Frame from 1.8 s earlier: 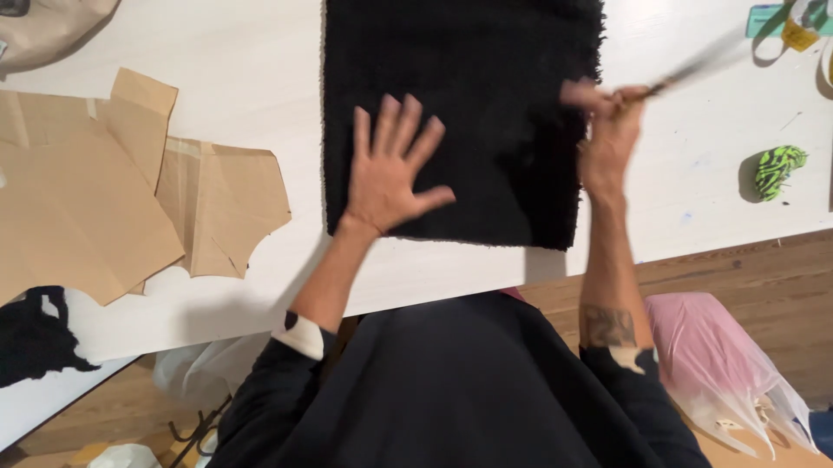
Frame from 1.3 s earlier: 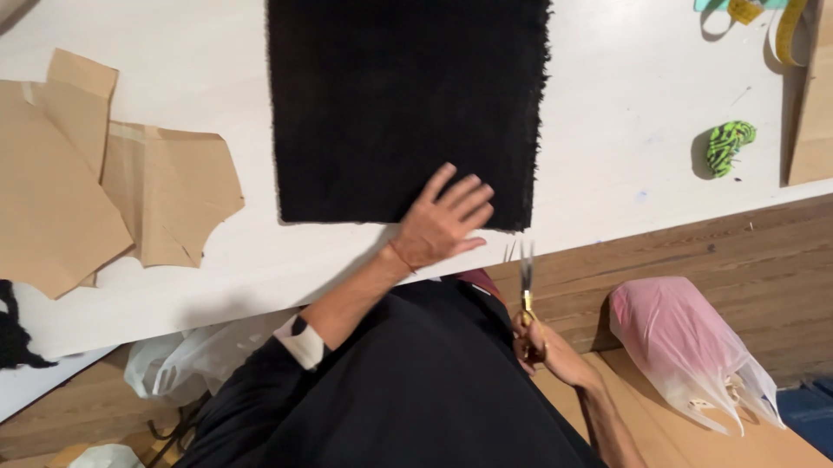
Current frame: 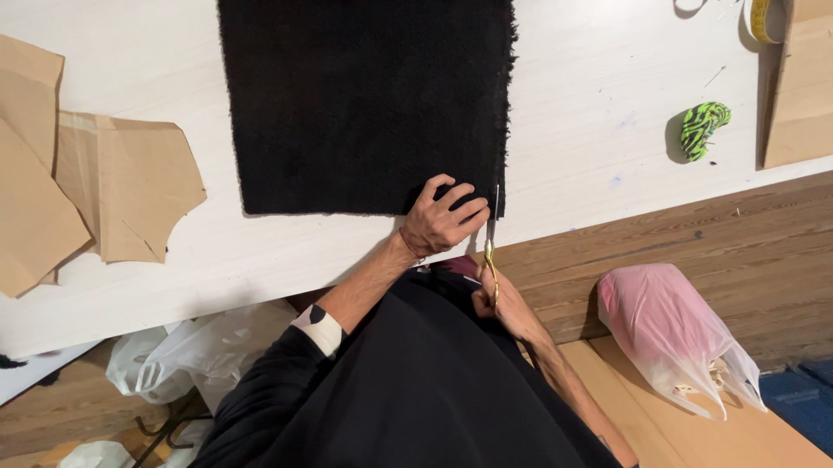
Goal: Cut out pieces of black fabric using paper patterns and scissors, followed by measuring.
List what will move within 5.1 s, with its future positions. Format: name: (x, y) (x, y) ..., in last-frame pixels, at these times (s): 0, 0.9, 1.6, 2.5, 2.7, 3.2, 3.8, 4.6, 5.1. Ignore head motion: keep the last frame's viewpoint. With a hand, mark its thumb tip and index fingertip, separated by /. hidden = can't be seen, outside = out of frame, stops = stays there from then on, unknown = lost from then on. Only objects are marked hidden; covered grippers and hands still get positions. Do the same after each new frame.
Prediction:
gold-handled scissors: (489, 250) (490, 242) (491, 237) (494, 223) (495, 217) (495, 208) (496, 198) (505, 186) (511, 168)
right hand: (488, 268)/(483, 289) (488, 262)/(472, 280) (486, 260)/(477, 278) (492, 244)/(481, 265) (491, 241)/(477, 261) (490, 231)/(476, 247) (495, 216)/(475, 236) (500, 201)/(487, 231) (517, 184)/(491, 207)

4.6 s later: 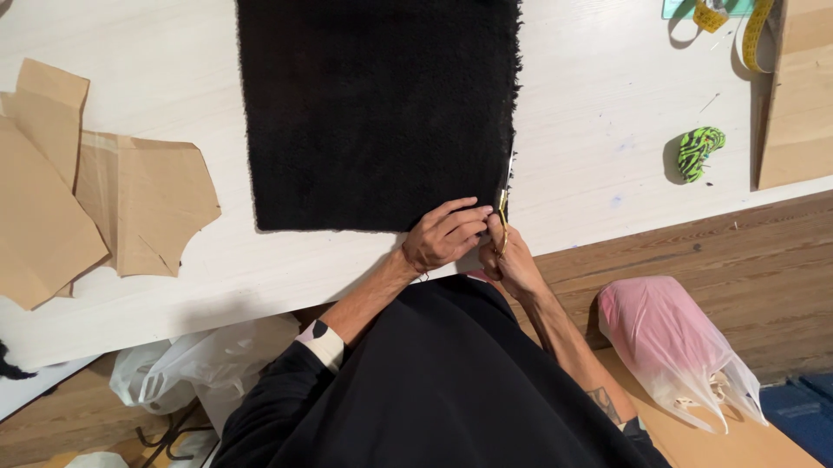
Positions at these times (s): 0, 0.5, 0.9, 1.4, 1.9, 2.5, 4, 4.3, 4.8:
gold-handled scissors: (504, 200) (509, 183) (576, 170) (698, 16) (598, 104) (552, 148) (590, 158) stops
large black fabric: (379, 107) (379, 107) (375, 94) outside stops
narrow black fabric scrap: hidden hidden (505, 198) (583, 44) (635, 75) stops
brown paper bodice pattern: (36, 218) (36, 218) (36, 218) (36, 218) (36, 218) (36, 218) (102, 173) (328, 74) (375, 74)
yellow and white measuring tape: (731, 21) (731, 21) (731, 21) (731, 21) (731, 21) (731, 21) (731, 21) (731, 21) outside
left hand: (481, 233)/(485, 222) (481, 230)/(484, 221) (466, 217)/(462, 208) (496, 248)/(497, 195) (507, 209)/(513, 167) (500, 225)/(506, 187) (199, 254)/(196, 229) (440, 188)/(454, 154) (535, 185)/(534, 149)
right hand: (498, 214)/(485, 244) (514, 199)/(490, 221) (573, 184)/(540, 194) (660, 35)/(633, 42) (568, 142)/(579, 129) (544, 173)/(567, 148) (425, 198)/(437, 186) (583, 154)/(594, 143) (728, 6)/outside

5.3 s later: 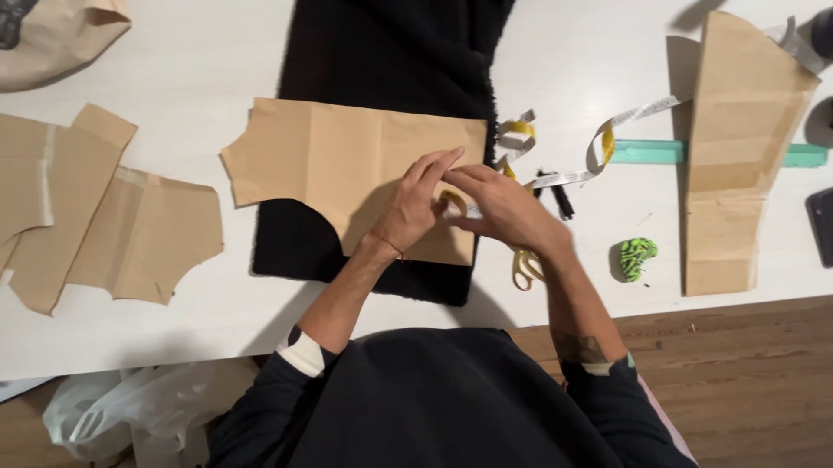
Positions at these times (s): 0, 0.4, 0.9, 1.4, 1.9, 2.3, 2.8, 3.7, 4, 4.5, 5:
yellow and white measuring tape: (527, 172) (512, 182) (505, 189) (390, 244) (320, 193) (341, 191) (385, 190) (398, 191) (403, 189) (402, 189) (412, 188)
left hand: (449, 207)/(458, 155) (416, 248)/(422, 223) (405, 248)/(409, 236) (380, 209)/(385, 177) (246, 175)/(235, 174) (241, 180)/(225, 172) (245, 175)/(231, 168) (245, 177)/(231, 173) (244, 176)/(229, 173) (244, 176)/(229, 173) (261, 155)/(252, 144)
right hand: (453, 219)/(447, 179) (592, 124)/(616, 131) (499, 138)/(524, 136) (395, 200)/(398, 203) (366, 187)/(378, 188) (401, 196)/(414, 185) (493, 195)/(500, 190) (508, 195)/(511, 185) (518, 194)/(520, 182) stops

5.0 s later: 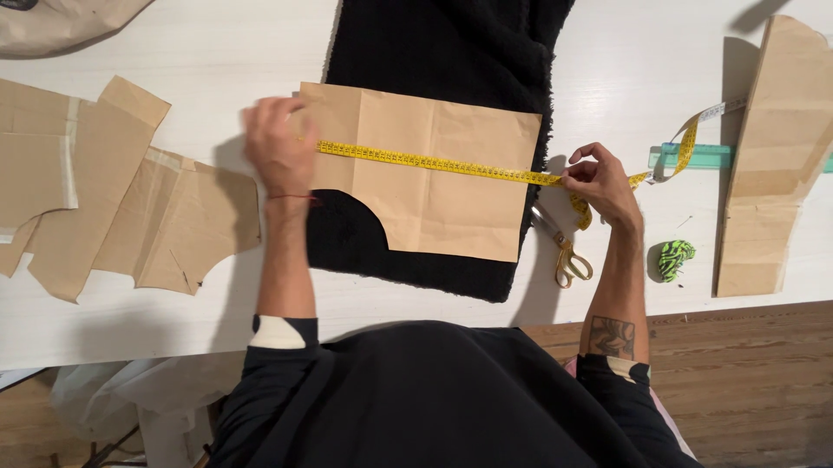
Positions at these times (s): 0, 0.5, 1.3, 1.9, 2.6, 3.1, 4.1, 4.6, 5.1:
brown paper bodice pattern: (414, 162) (414, 162) (414, 162) (417, 125) (337, 38) (129, 138) (179, 152) stops
yellow and white measuring tape: (475, 169) (534, 173) (561, 152) (597, 122) (578, 141) (548, 170) (422, 129) (410, 125) (428, 108)
left hand: (309, 121)/(303, 109) (527, 184)/(531, 165) (432, 165)/(414, 157) (379, 137)/(363, 109) (160, 70)/(160, 67) (61, 247)/(13, 267) (408, 225)/(398, 222) (413, 227)/(396, 223) (417, 233)/(419, 207)
right hand: (564, 176)/(571, 163) (562, 172)/(576, 159) (635, 155)/(643, 144) (506, 201)/(500, 187) (565, 167)/(554, 160) (427, 220)/(426, 217) (433, 123)/(442, 103) (422, 131)/(429, 97) (455, 116)/(455, 83)

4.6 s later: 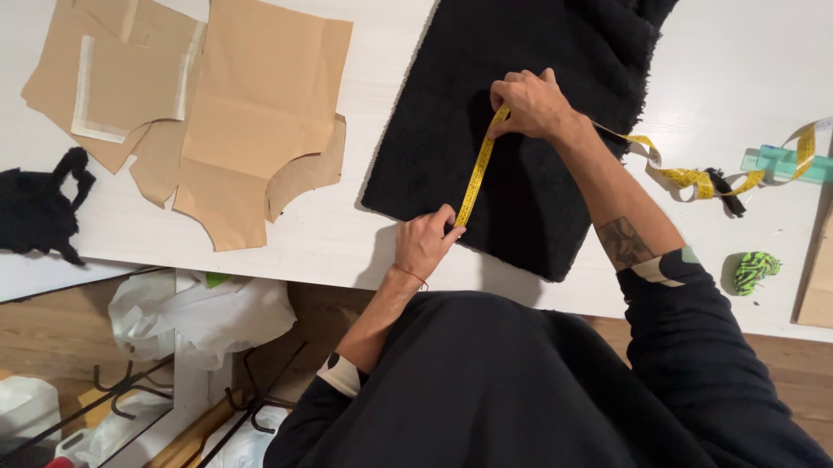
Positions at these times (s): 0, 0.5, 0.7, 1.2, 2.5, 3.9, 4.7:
gold-handled scissors: (616, 257) (616, 257) (616, 257) (635, 250) (591, 150) (566, 146) (601, 166)
yellow and white measuring tape: (495, 127) (517, 113) (557, 109) (571, 56) stops
left hand: (464, 229)/(450, 221) (466, 235)/(474, 211) (466, 239)/(476, 216) (464, 243)/(475, 217) (511, 207)/(503, 202) (571, 176)/(520, 156) (533, 159)/(496, 140)
right hand: (490, 141)/(503, 112) (530, 131)/(538, 101) (612, 171)/(624, 160) (632, 283)/(652, 269) (611, 171)/(604, 184) (581, 151)/(592, 170) (617, 180)/(626, 195)

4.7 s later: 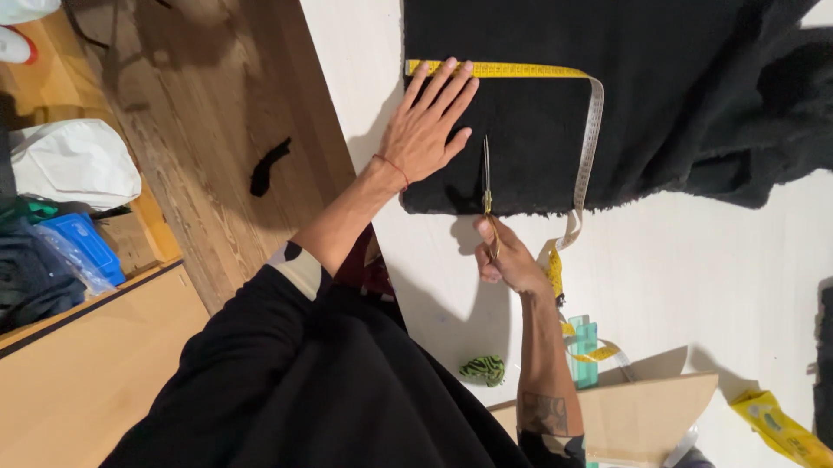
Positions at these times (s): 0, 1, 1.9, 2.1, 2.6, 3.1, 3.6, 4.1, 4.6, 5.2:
gold-handled scissors: (488, 202) (489, 238) (488, 234) (488, 233) (489, 221) (489, 223) (490, 213) (495, 202) (495, 182) (493, 178)
yellow and white measuring tape: (596, 94) hidden (598, 179) stops
right hand: (482, 223)/(473, 236) (496, 251)/(475, 268) (506, 247)/(473, 262) (506, 247)/(473, 263) (492, 240)/(472, 255) (495, 241)/(471, 256) (487, 231)/(474, 254) (496, 217)/(480, 243) (498, 197)/(481, 223) (491, 193)/(474, 218)

